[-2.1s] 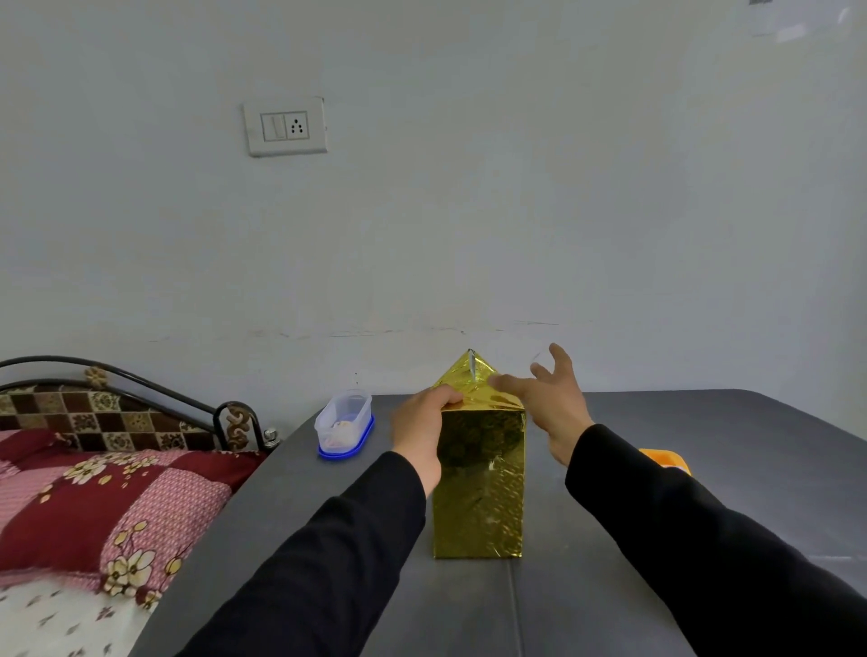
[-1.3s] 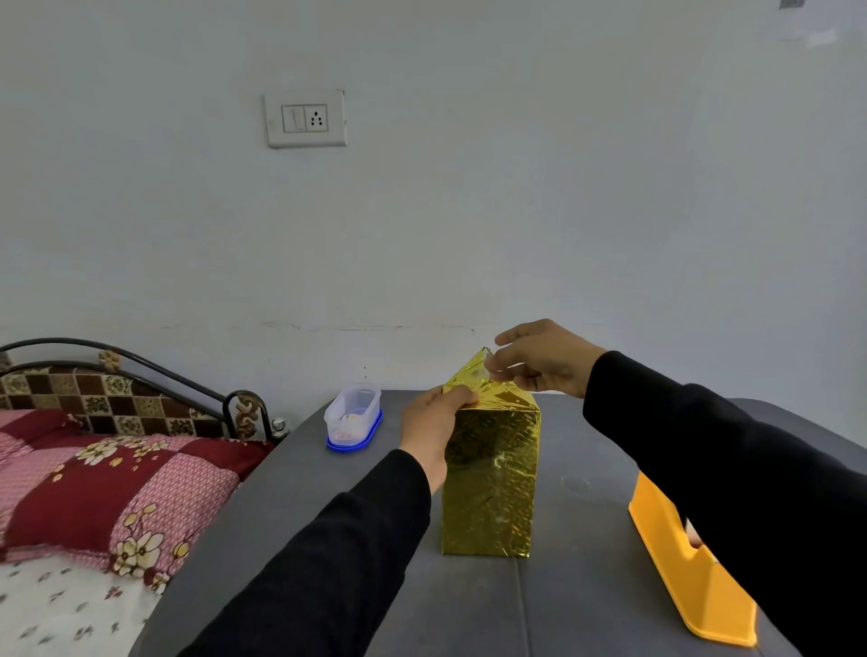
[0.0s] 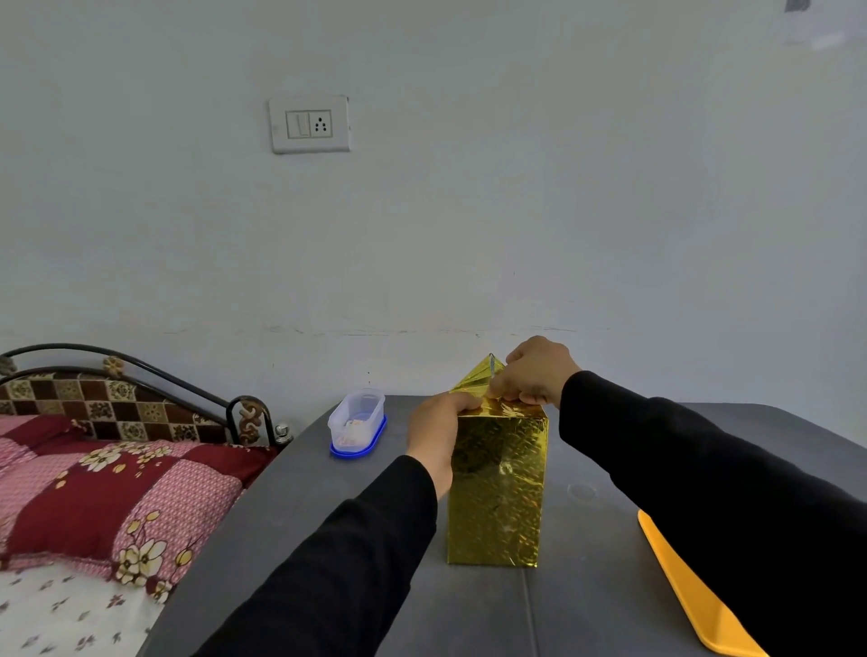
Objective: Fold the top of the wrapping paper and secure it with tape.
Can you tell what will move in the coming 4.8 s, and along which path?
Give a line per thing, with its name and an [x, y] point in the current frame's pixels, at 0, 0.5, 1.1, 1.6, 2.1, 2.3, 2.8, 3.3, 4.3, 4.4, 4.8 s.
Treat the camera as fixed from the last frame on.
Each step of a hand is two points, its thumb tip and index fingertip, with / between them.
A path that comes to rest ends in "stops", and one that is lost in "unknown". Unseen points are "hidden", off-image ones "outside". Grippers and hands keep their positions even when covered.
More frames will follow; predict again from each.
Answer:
piece of clear tape: hidden hidden hidden hidden hidden hidden hidden hidden [597, 415] [568, 406] [517, 375]
left hand: [479, 401]/[475, 407] [475, 390]/[471, 406] [476, 387]/[468, 399] [449, 386]/[456, 407] [654, 504]/[627, 460] [731, 592]/[671, 498] [729, 599]/[695, 526] [731, 602]/[698, 528] [597, 488]/[598, 463] [552, 443]/[556, 421] [474, 387]/[450, 370]
right hand: [487, 393]/[504, 383] [483, 396]/[497, 382] [499, 404]/[514, 411] [526, 389]/[520, 399] [656, 436]/[658, 447] [727, 517]/[740, 530] [718, 537]/[753, 544] [733, 588]/[742, 578] [601, 409]/[603, 411] [575, 398]/[579, 404] [530, 376]/[530, 376]

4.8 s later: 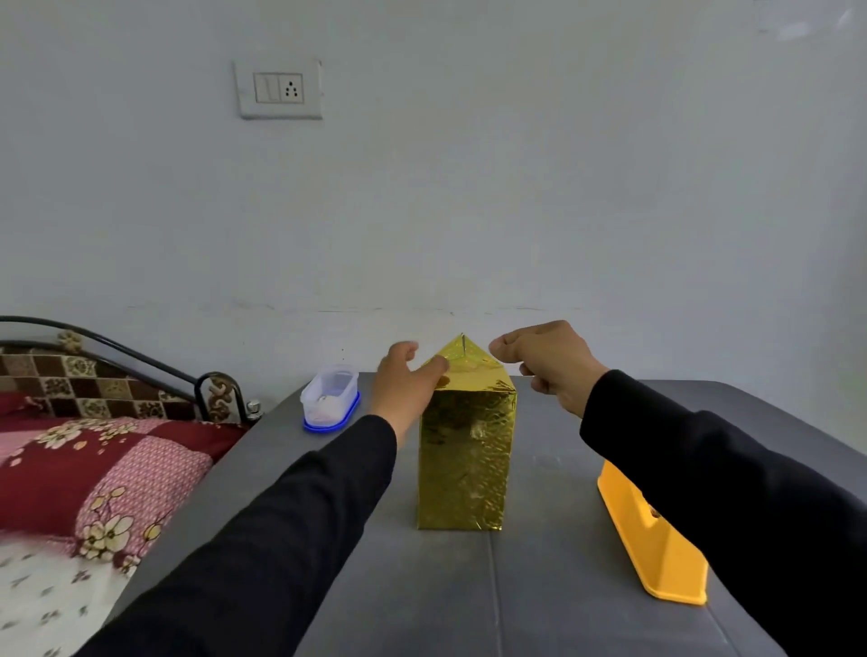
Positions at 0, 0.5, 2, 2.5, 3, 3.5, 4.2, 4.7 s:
piece of clear tape: [486, 348] [477, 377] hidden hidden hidden hidden hidden hidden
left hand: [445, 359]/[422, 344] [441, 365]/[442, 378] [577, 466]/[568, 441] [679, 560]/[653, 497] [676, 559]/[647, 497] [674, 561]/[648, 497] [649, 454]/[653, 403] [477, 341]/[451, 320]
right hand: [499, 349]/[499, 349] [491, 373]/[498, 374] [596, 397]/[602, 437] [676, 501]/[688, 522] [675, 507]/[682, 514] [689, 536]/[691, 559] [721, 412]/[643, 459] [515, 352]/[519, 333]

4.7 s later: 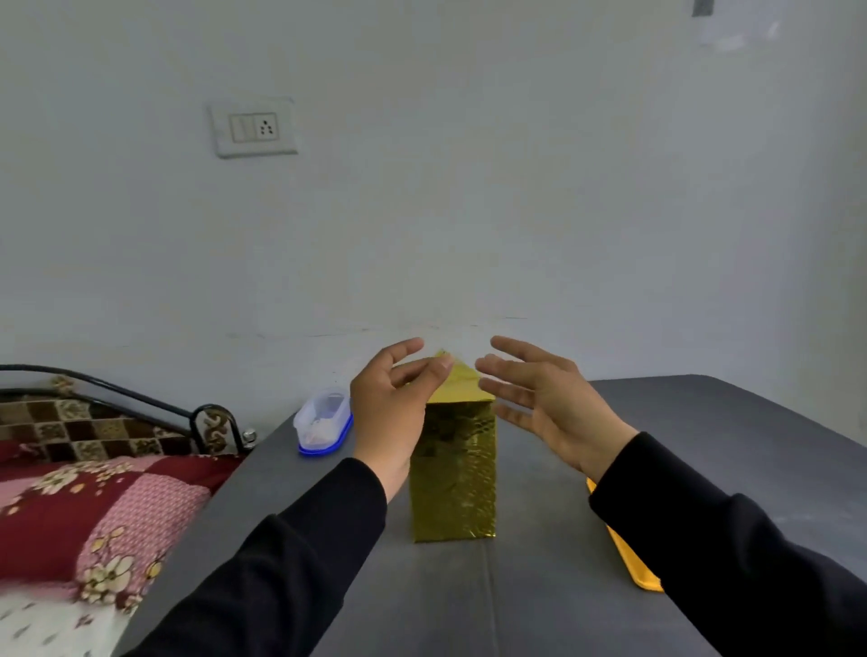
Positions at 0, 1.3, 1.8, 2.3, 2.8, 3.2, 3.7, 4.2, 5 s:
gold foil-wrapped box: [454, 456] [454, 456] [454, 456] [448, 455] [446, 458] [448, 463] [434, 454] stops
left hand: [449, 355]/[425, 337] [392, 376]/[393, 372] [384, 381]/[393, 384] [409, 387]/[413, 396] [405, 390]/[415, 395] [427, 403]/[443, 409] [438, 376]/[439, 369] [436, 326]/[434, 321] [664, 552]/[625, 474]
right hand: [486, 362]/[491, 344] [424, 369]/[431, 352] [420, 370]/[418, 353] [422, 383]/[418, 356] [442, 382]/[425, 390] [446, 405]/[449, 406] [455, 411]/[442, 391] [462, 383]/[447, 368] [660, 493]/[674, 514]

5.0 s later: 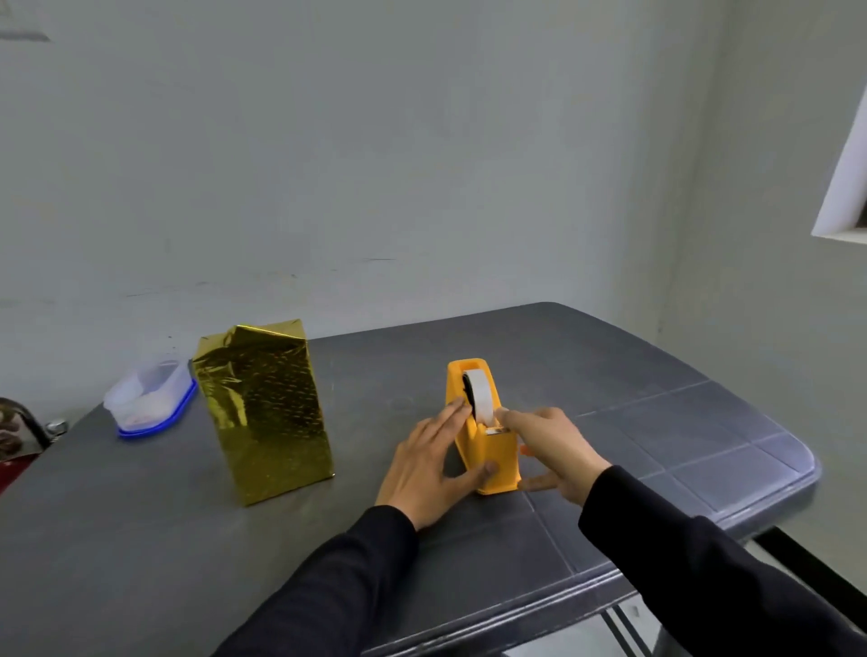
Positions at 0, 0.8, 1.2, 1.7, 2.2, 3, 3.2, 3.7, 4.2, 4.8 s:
piece of clear tape: hidden hidden hidden [538, 443] hidden hidden hidden hidden hidden [294, 277]
left hand: [496, 462]/[468, 399] [491, 465]/[470, 403] [477, 452]/[467, 406] [547, 425]/[558, 399] [516, 377]/[505, 350] [252, 280]/[221, 228] [252, 343]/[241, 295] [252, 307]/[252, 308] [261, 327]/[256, 321] [240, 335]/[232, 326]
right hand: [495, 411]/[509, 426] [492, 439]/[494, 446] [540, 431]/[515, 465] [587, 428]/[522, 453] [547, 405]/[535, 392] [333, 316]/[347, 302] [298, 305]/[335, 276] [289, 318]/[325, 295] [277, 337]/[314, 290] [263, 299]/[303, 259]

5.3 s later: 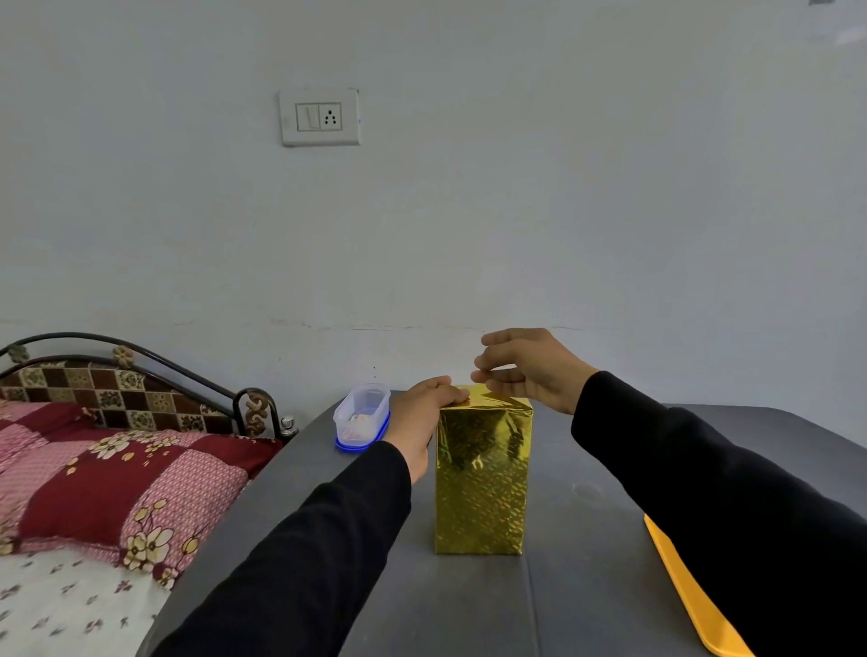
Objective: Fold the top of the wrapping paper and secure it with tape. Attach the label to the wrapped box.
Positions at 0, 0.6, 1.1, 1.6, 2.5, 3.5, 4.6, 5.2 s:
gold foil-wrapped box: [482, 470] [482, 470] [482, 471] [482, 472] [485, 473] [482, 469] [500, 507] [516, 509]
piece of clear tape: [478, 368] [477, 380] [474, 389] hidden hidden hidden hidden hidden
left hand: [466, 390]/[453, 379] [464, 391]/[453, 380] [461, 392]/[451, 380] [448, 388]/[453, 385] [456, 385]/[453, 386] [436, 360]/[452, 380] [470, 482]/[479, 503] [433, 460]/[434, 448]
right hand: [477, 367]/[480, 347] [477, 378]/[476, 361] [473, 385]/[475, 368] [472, 387]/[477, 369] [472, 378]/[493, 379] [501, 370]/[496, 375] [543, 488]/[537, 506] [474, 470]/[470, 444]

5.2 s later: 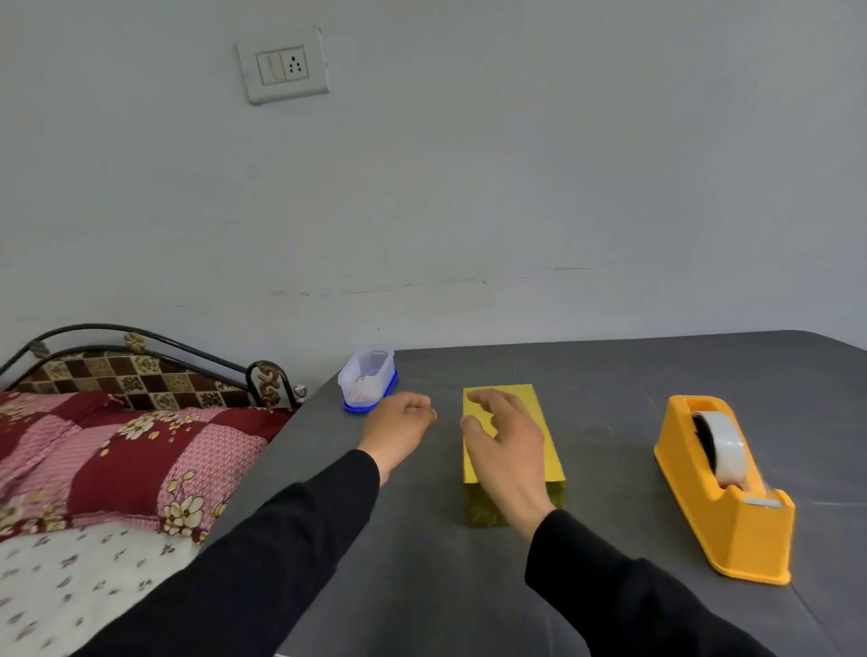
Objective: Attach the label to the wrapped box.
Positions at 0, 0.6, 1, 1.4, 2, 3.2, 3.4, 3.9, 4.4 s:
small white label: hidden hidden hidden [373, 356] [356, 432] [367, 446] stops
left hand: [433, 412]/[434, 401] [363, 371]/[367, 359] [364, 370]/[374, 370] [361, 337]/[373, 345] [349, 436]/[355, 416] [358, 439]/[363, 427] stops
right hand: [472, 418]/[467, 393] [380, 433]/[383, 416] [381, 434]/[383, 419] [381, 435]/[383, 421] [359, 434]/[355, 423] [369, 435]/[368, 426] stops

